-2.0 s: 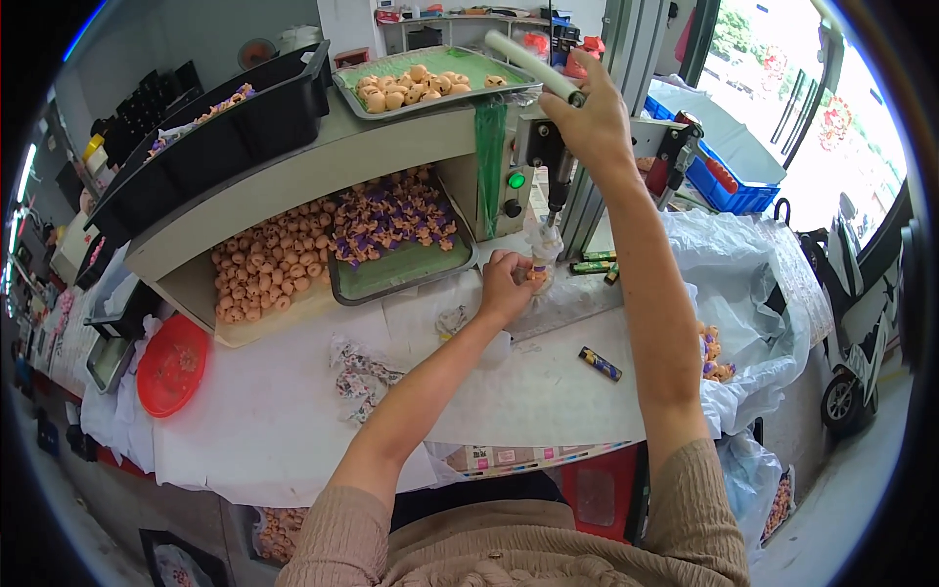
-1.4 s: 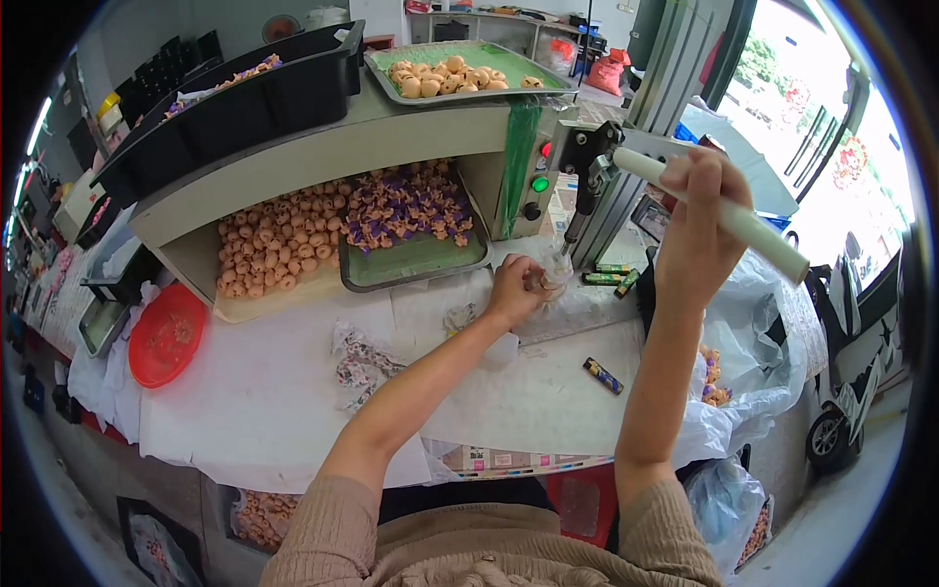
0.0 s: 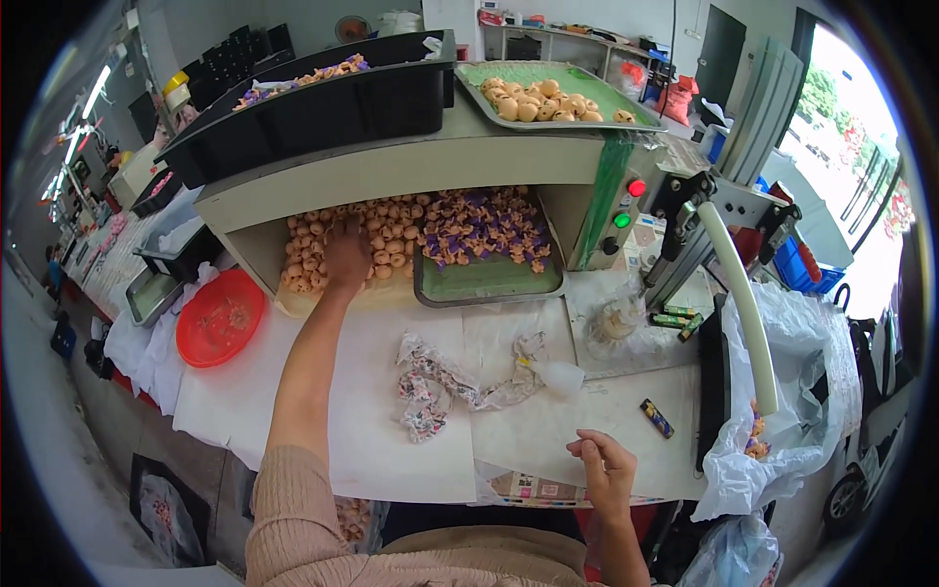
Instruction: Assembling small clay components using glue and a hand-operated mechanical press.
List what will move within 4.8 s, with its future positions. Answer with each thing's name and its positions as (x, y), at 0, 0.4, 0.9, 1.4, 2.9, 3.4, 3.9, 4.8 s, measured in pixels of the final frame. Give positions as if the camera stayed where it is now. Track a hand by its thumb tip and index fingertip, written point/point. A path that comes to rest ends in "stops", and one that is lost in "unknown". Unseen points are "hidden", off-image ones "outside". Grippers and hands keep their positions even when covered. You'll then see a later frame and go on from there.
white glue bottle with yellow tip: (558, 377) (558, 377) (558, 377) (558, 377) (578, 452) (582, 452) stops
handful of peach clay heads: hidden hidden hidden (390, 338) (507, 441) (512, 440) (514, 444) (519, 443)
left hand: (363, 232)/(355, 215) (394, 241)/(396, 228) (373, 235)/(373, 220) (380, 310)/(391, 300) (510, 430)/(517, 414) (515, 431)/(518, 414) (519, 438)/(520, 415) (525, 437)/(524, 414)

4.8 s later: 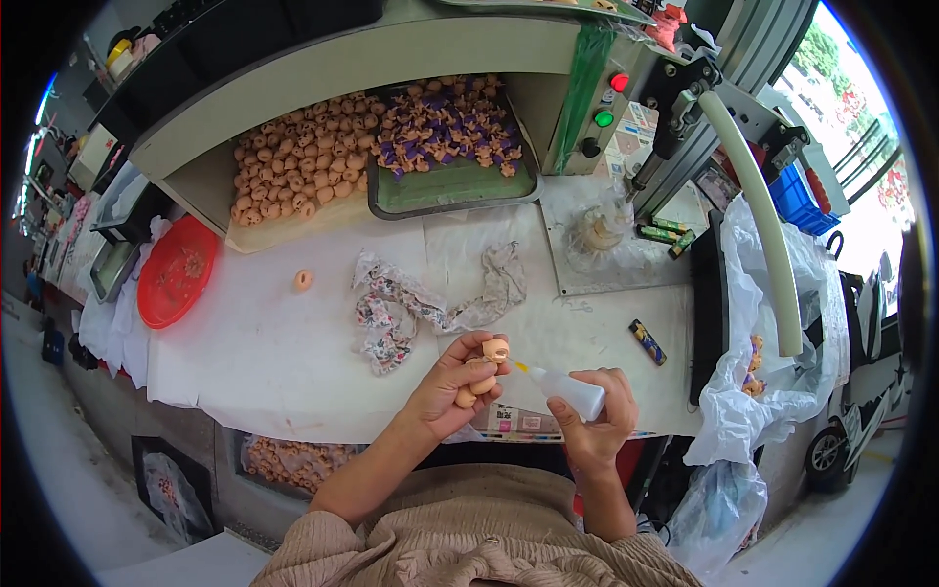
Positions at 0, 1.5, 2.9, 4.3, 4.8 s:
cream press lever handle: (763, 217) (763, 217) (763, 217) (763, 217) (827, 176)
white glue bottle with yellow tip: (569, 392) (529, 312) stops
handful of peach clay heads: (483, 376) (342, 362) (361, 376) (444, 403) (443, 423)
purple and peach figurine: hidden hidden hidden (483, 402) (475, 381)
left hand: (489, 368)/(488, 337) (335, 342)/(361, 315) (361, 354)/(382, 322) (477, 408)/(478, 394) (459, 395)/(473, 377)
right hand: (545, 399)/(575, 379) (434, 103)/(436, 75) (419, 298)/(397, 262) (502, 414)/(493, 404) (806, 183)/(801, 146)

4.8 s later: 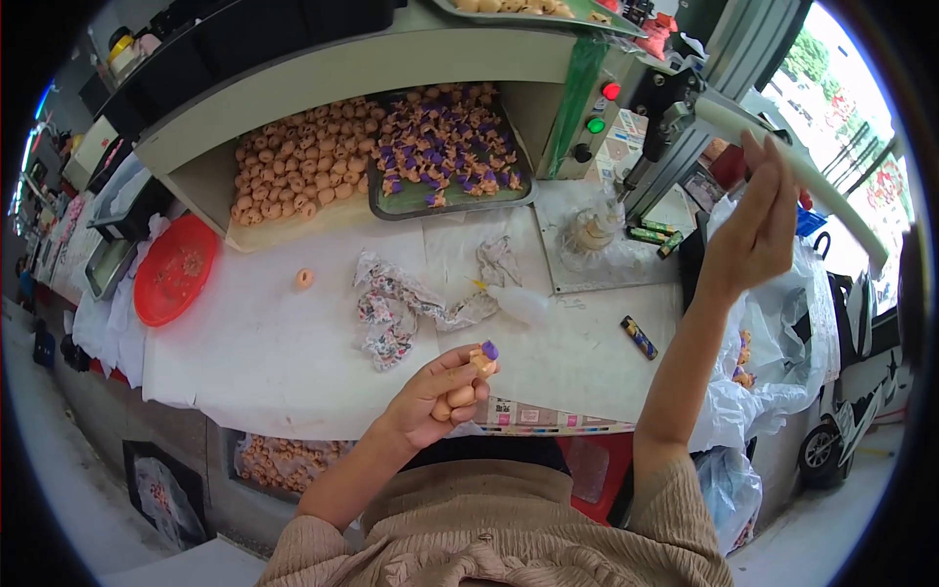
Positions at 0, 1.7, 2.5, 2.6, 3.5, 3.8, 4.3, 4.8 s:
cream press lever handle: (800, 169) (659, 29) (659, 29) (659, 29) (682, 26) (814, 177) (742, 208) (742, 208)
white glue bottle with yellow tip: (519, 304) (519, 304) (519, 304) (519, 304) (519, 304) (519, 304) (519, 304) (557, 314)
handful of peach clay heads: (456, 398) (556, 289) hidden hidden hidden hidden (572, 262) (483, 337)
purple and peach figurine: (486, 357) (590, 242) (656, 231) (656, 231) (657, 240) (639, 234) hidden hidden
left hand: (471, 369)/(483, 354) (592, 252)/(591, 252) (663, 240)/(645, 231) (664, 240)/(646, 231) (655, 253)/(647, 238) (647, 248)/(634, 232) (590, 237)/(584, 228) (482, 311)/(496, 296)
right hand: (767, 168)/(764, 139) (773, 371)/(784, 354) (710, 361)/(716, 347) (709, 360)/(714, 346) (762, 64)/(780, 55) unknown

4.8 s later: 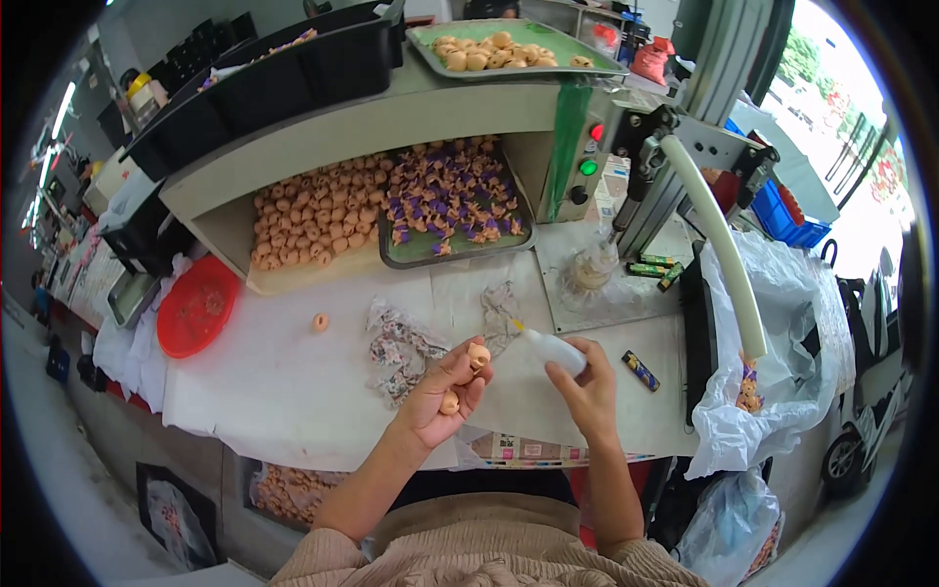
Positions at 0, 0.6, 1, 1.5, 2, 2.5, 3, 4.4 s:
white glue bottle with yellow tip: (556, 352) (550, 396) (551, 396) (560, 405) (556, 405) (562, 404) (564, 402) hidden
handful of peach clay heads: (464, 379) (463, 389) (465, 388) (469, 388) (469, 387) (465, 387) (461, 387) (364, 387)
left hand: (461, 356)/(476, 343) (465, 379)/(473, 361) (467, 378)/(475, 362) (474, 383)/(479, 363) (474, 384)/(478, 362) unknown
right hand: (552, 365)/(563, 346) (512, 397)/(536, 380) (515, 394)/(537, 379) (529, 398)/(551, 384) (525, 397)/(546, 384) (529, 394)/(549, 383) (522, 391)/(543, 380) (396, 237)/(385, 231)

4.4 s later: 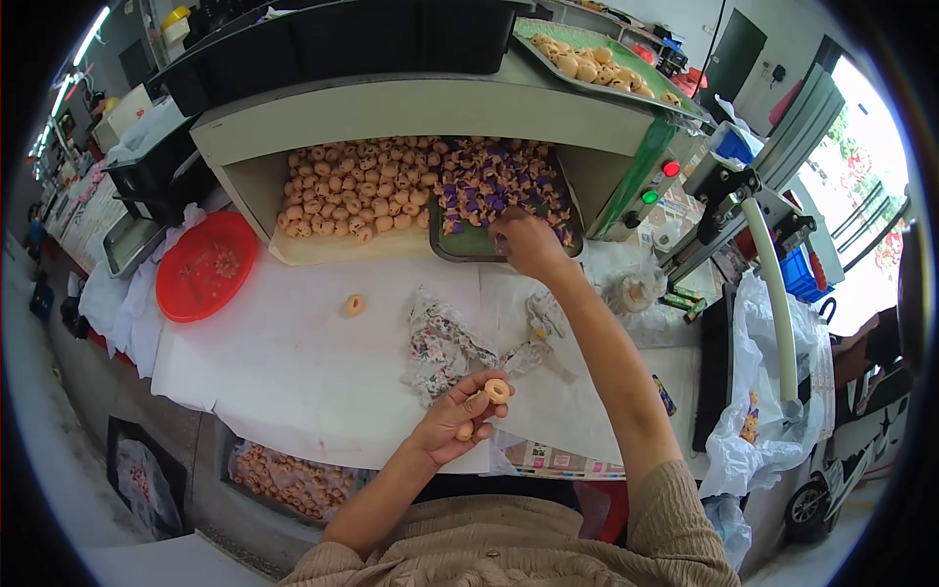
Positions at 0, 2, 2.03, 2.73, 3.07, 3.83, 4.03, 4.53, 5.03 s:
cream press lever handle: (776, 293) (732, 109) (715, 118) (720, 129) (720, 129) (720, 129) (720, 129) (720, 129) (799, 298)
handful of peach clay heads: (481, 405) (519, 420) (519, 419) hidden hidden hidden hidden hidden hidden
purple and peach figurine: hidden (683, 316) (683, 316) (706, 332) (798, 404) hidden hidden hidden hidden
purple and peach figurine: hidden (545, 408) (545, 409) (563, 410) (589, 410) (689, 315) (692, 318) (698, 320) (685, 312)
left hand: (483, 398)/(497, 375) (532, 414)/(540, 403) (532, 413)/(540, 403) (552, 415)/(557, 402) (582, 417)/(584, 402) (694, 319)/(686, 308) (695, 320)/(689, 309) (692, 322)/(697, 306) (689, 320)/(684, 304)
right hand: (508, 244)/(497, 236) (807, 191)/(811, 170) (807, 202)/(810, 183) (684, 336)/(697, 329) (780, 410)/(789, 408) (758, 429)/(762, 420) (761, 402)/(765, 396) (822, 231)/(836, 217) (866, 352)/(854, 332)

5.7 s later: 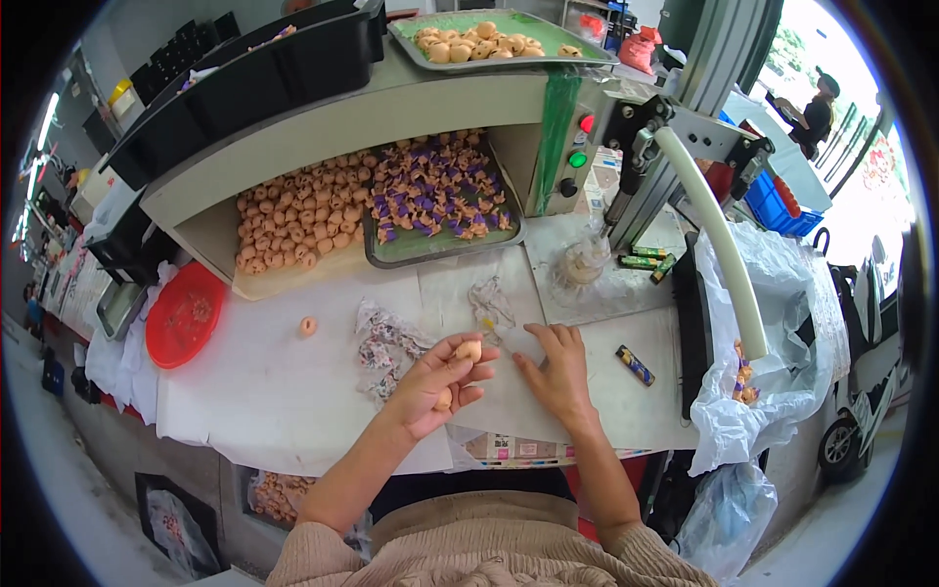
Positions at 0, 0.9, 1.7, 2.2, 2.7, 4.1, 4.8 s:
white glue bottle with yellow tip: (525, 346) (558, 413) (556, 419) (561, 427) (556, 427) (554, 433) (563, 411)
handful of peach clay heads: (458, 370) (442, 396) (452, 391) stops
left hand: (467, 360)/(482, 339) (448, 389)/(452, 370) (453, 395)/(457, 371) (460, 396)/(461, 374) (461, 397)/(463, 375) (466, 403)/(461, 382) (458, 403)/(451, 382)
right hand: (526, 357)/(535, 329) (493, 412)/(518, 390) (494, 410)/(515, 392) (501, 413)/(522, 396) (499, 413)/(522, 396) (500, 419)/(525, 402) (511, 402)/(531, 387)

